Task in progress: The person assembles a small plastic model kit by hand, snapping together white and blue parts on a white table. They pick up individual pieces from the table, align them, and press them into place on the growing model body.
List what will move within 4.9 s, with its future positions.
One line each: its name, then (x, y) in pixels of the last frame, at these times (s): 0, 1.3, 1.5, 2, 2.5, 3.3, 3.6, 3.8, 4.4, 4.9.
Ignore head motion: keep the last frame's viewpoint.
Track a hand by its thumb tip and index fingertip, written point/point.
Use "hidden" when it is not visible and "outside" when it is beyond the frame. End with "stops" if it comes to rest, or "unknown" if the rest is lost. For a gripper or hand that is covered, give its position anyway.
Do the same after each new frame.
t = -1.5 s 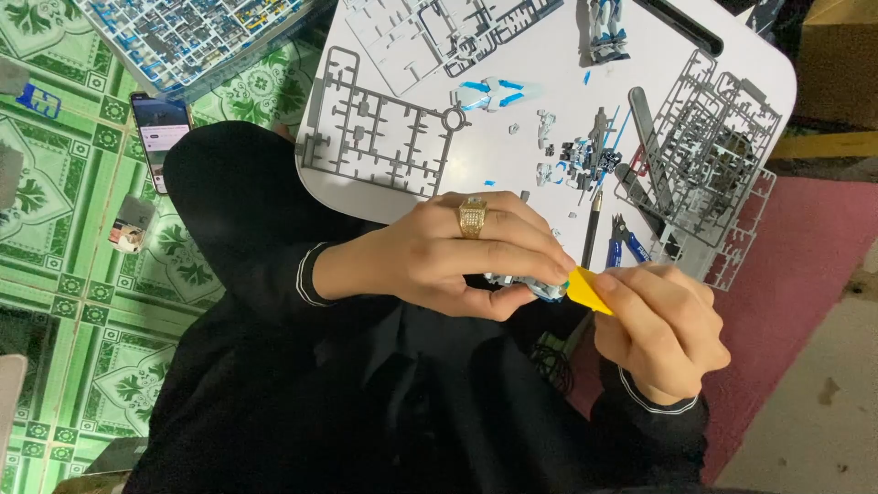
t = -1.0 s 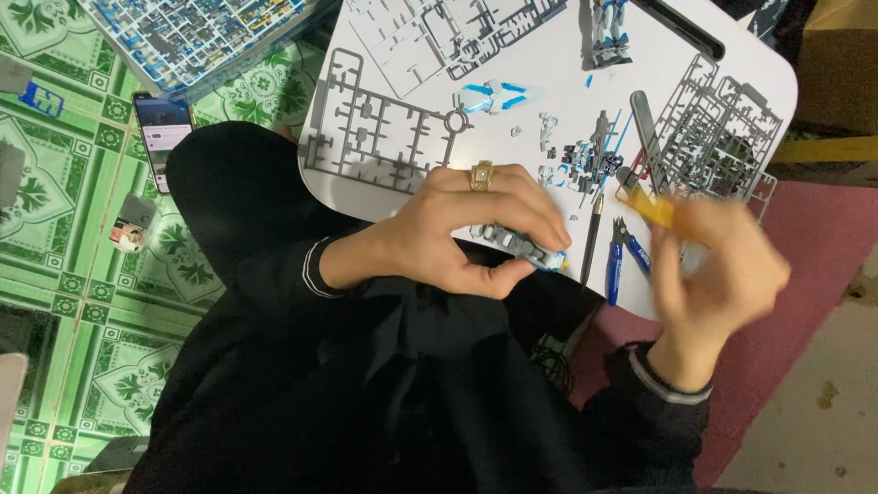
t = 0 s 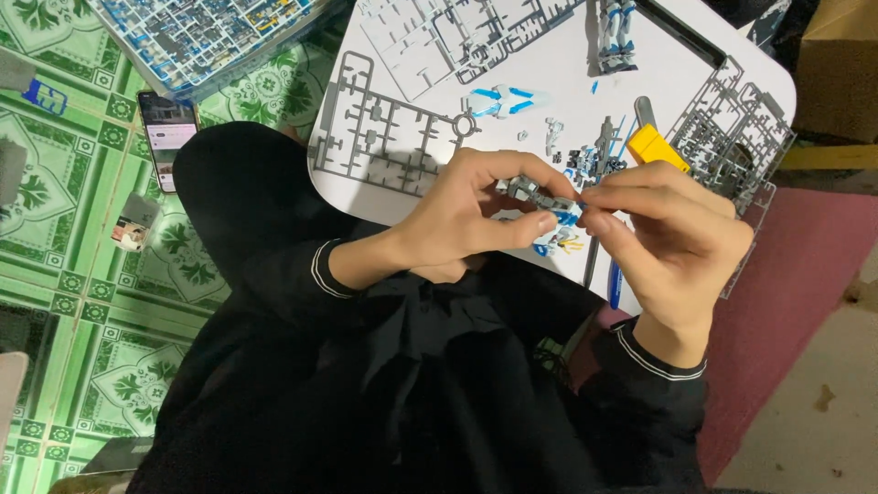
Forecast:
white and blue robot model torso: (549, 210) (566, 209) (565, 210) (567, 214) (564, 214) (565, 205) (566, 209) (566, 219) (571, 234) (564, 204)
left hand: (545, 226)/(570, 202) (549, 250)/(581, 159) (549, 254)/(584, 160) (550, 255)/(584, 165) (561, 257)/(584, 172) (548, 244)/(579, 161) (552, 243)/(583, 170) (556, 244)/(587, 185) (543, 247)/(590, 201) (552, 242)/(579, 157)
right hand: (582, 216)/(594, 195) (589, 244)/(605, 255) (574, 264)/(599, 255) (573, 259)/(583, 265) (570, 256)/(576, 268) (576, 251)/(589, 239) (572, 248)/(588, 231) (570, 247)/(588, 230) (574, 252)/(580, 222) (582, 242)/(582, 212)

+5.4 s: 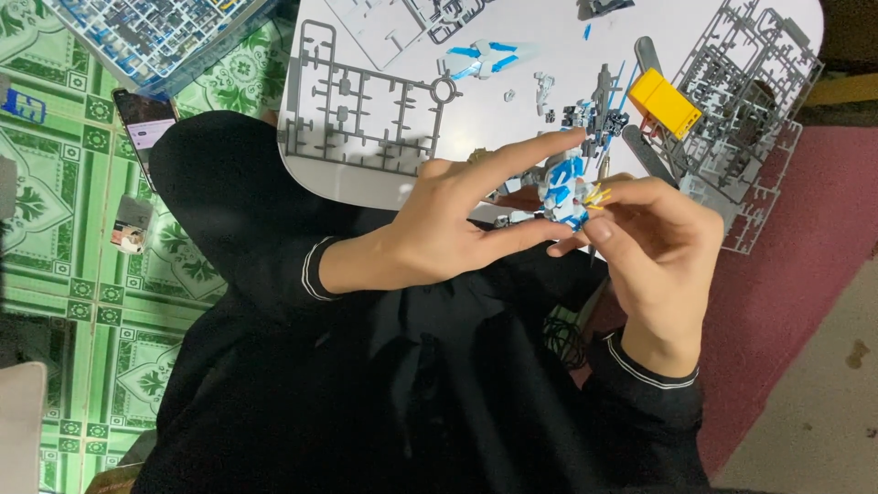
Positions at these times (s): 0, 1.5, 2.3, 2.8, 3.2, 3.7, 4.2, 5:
white and blue robot model torso: (562, 189) (584, 251) (581, 244) (582, 236) (581, 235) (586, 242) (588, 247) (613, 254)
left hand: (558, 239)/(573, 139) (551, 267)/(565, 232) (550, 253)/(563, 225) (551, 242)/(573, 204) (556, 235)/(566, 196) (557, 244)/(566, 202) (559, 251)/(561, 206) (586, 275)/(606, 248)
right hand: (593, 224)/(595, 201) (607, 271)/(647, 260) (596, 259)/(628, 249) (605, 251)/(627, 229) (631, 259)/(625, 231) (636, 258)/(628, 232) (637, 264)/(631, 238) (617, 266)/(644, 255)

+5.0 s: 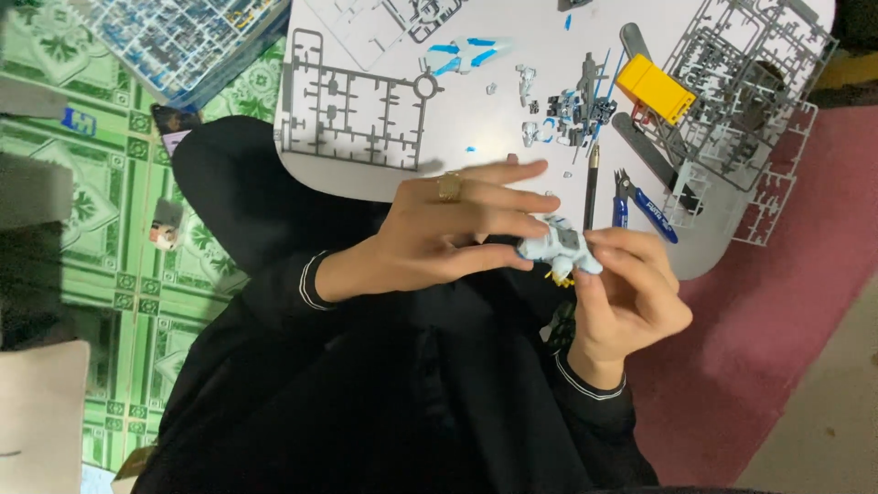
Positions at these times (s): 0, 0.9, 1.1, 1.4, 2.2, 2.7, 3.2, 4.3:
white and blue robot model torso: (560, 248) (545, 278) (527, 279) (495, 269) (406, 228) (442, 231) (474, 237) (514, 246)
tiny blue plastic piece: (469, 150) (469, 150) (469, 150) (469, 150) (488, 180) (501, 200) (527, 219) (531, 273)
left hand: (527, 269)/(535, 242) (522, 295)/(533, 273) (490, 268)/(504, 251) (479, 287)/(486, 269) (413, 253)/(402, 192) (445, 257)/(437, 203) (481, 269)/(480, 204) (502, 272)/(513, 206)
right hand: (577, 261)/(600, 249) (561, 279)/(569, 267) (547, 276)/(553, 268) (527, 257)/(524, 245) (456, 142)/(454, 144) (488, 205)/(502, 198) (521, 221)/(531, 220) (525, 289)/(529, 285)

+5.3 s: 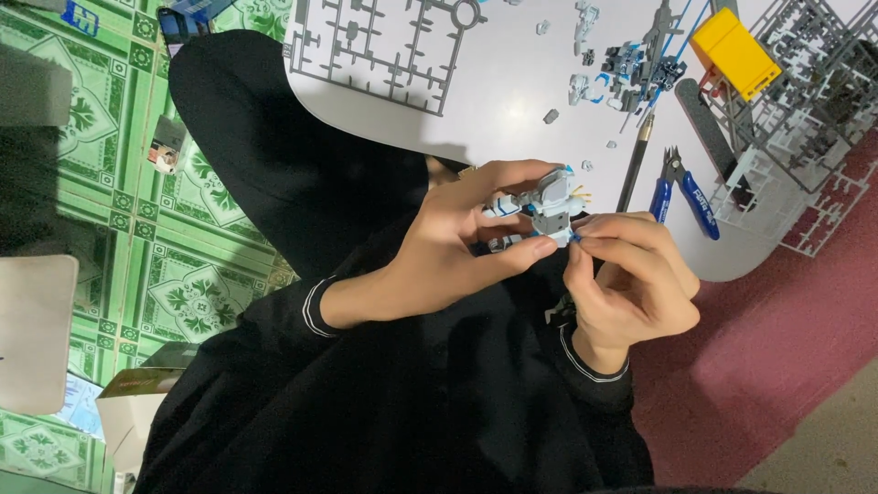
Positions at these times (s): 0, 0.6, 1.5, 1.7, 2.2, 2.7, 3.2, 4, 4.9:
white and blue robot model torso: (550, 211) (535, 217) (526, 224) (527, 224) (546, 235) (544, 241) (540, 230) (538, 226) (537, 202)
tiny blue plastic piece: (575, 237) (579, 236) (563, 242) (564, 243) (600, 236) (582, 232) (579, 220) (566, 218) (599, 221)
left hand: (541, 252)/(551, 168) (559, 260)/(547, 180) (550, 253)/(550, 224) (550, 252)/(551, 217) (551, 268)/(570, 188) (544, 270)/(566, 211) (548, 255)/(560, 194) (549, 249)/(558, 197) (543, 240)/(551, 150)
right hand: (566, 242)/(589, 242) (589, 235)/(604, 245) (560, 251)/(579, 240) (556, 253)/(576, 239) (599, 246)/(610, 229) (589, 241)/(592, 220) (588, 229)/(591, 213) (571, 229)/(580, 214) (602, 229)/(619, 212)

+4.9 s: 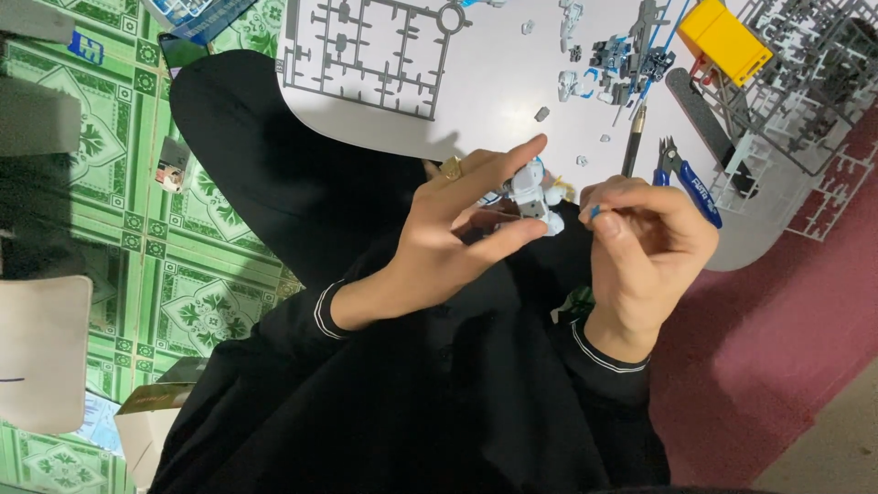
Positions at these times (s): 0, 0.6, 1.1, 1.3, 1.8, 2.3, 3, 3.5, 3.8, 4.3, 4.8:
white and blue robot model torso: (531, 195) (543, 210) (541, 218) (543, 212) (546, 196) (556, 212) (547, 211) (544, 212) (548, 212) (549, 214) (553, 228)
tiny blue plastic piece: (595, 211) (573, 232) (569, 232) (571, 230) (569, 222) (597, 211) (573, 201) (569, 203) (571, 203) (573, 214) (576, 225)
left hand: (540, 232)/(541, 143) (550, 244)/(538, 172) (552, 251)/(554, 184) (552, 250)/(549, 176) (552, 238)/(550, 157) (559, 244)/(577, 169) (556, 234)/(568, 172) (552, 224)/(567, 178) (548, 231)/(558, 180) (545, 230)/(556, 183) (549, 247)/(569, 196)
right hand: (598, 219)/(615, 201) (573, 239)/(594, 225) (568, 247)/(584, 227) (570, 247)/(584, 226) (573, 234)/(584, 219) (606, 213)/(609, 204) (582, 212)/(586, 200) (571, 210)/(578, 206) (571, 213)/(577, 206) (568, 218)/(574, 211) (580, 234)/(586, 224)

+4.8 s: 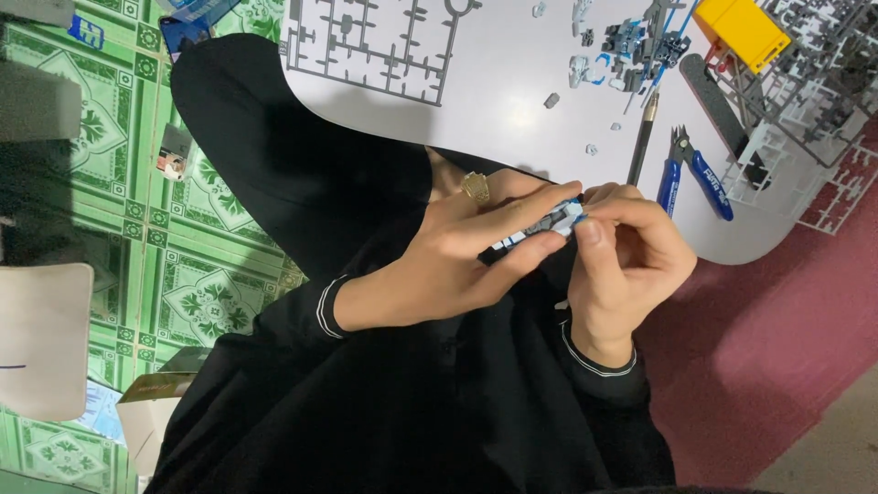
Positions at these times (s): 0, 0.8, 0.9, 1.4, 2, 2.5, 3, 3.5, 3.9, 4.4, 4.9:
white and blue robot model torso: (556, 221) (561, 226) (555, 230) (576, 220) (546, 214) (541, 220) (544, 222) (531, 224) (524, 216) (517, 216) (515, 206)
tiny blue plastic piece: (579, 218) (581, 220) (581, 220) hidden hidden hidden hidden (551, 238) (550, 232) (544, 223) (541, 215)
left hand: (551, 241)/(573, 188) (549, 243)/(572, 201) (558, 244)/(578, 193) (556, 239)/(566, 195) (533, 226)/(547, 193) (541, 237)/(542, 207) (542, 234)/(544, 208) (534, 252)/(542, 217) (536, 247)/(536, 207) (528, 232)/(533, 203) (525, 221)/(532, 193)
right hand: (583, 228)/(589, 218) (572, 231)/(580, 221) (581, 220)/(581, 212) (548, 233)/(596, 199) (584, 233)/(593, 204) (556, 241)/(570, 219) (559, 231)/(574, 223) (553, 247)/(567, 223) (550, 237)/(566, 218) (549, 233)/(560, 217) (548, 230)/(557, 210)

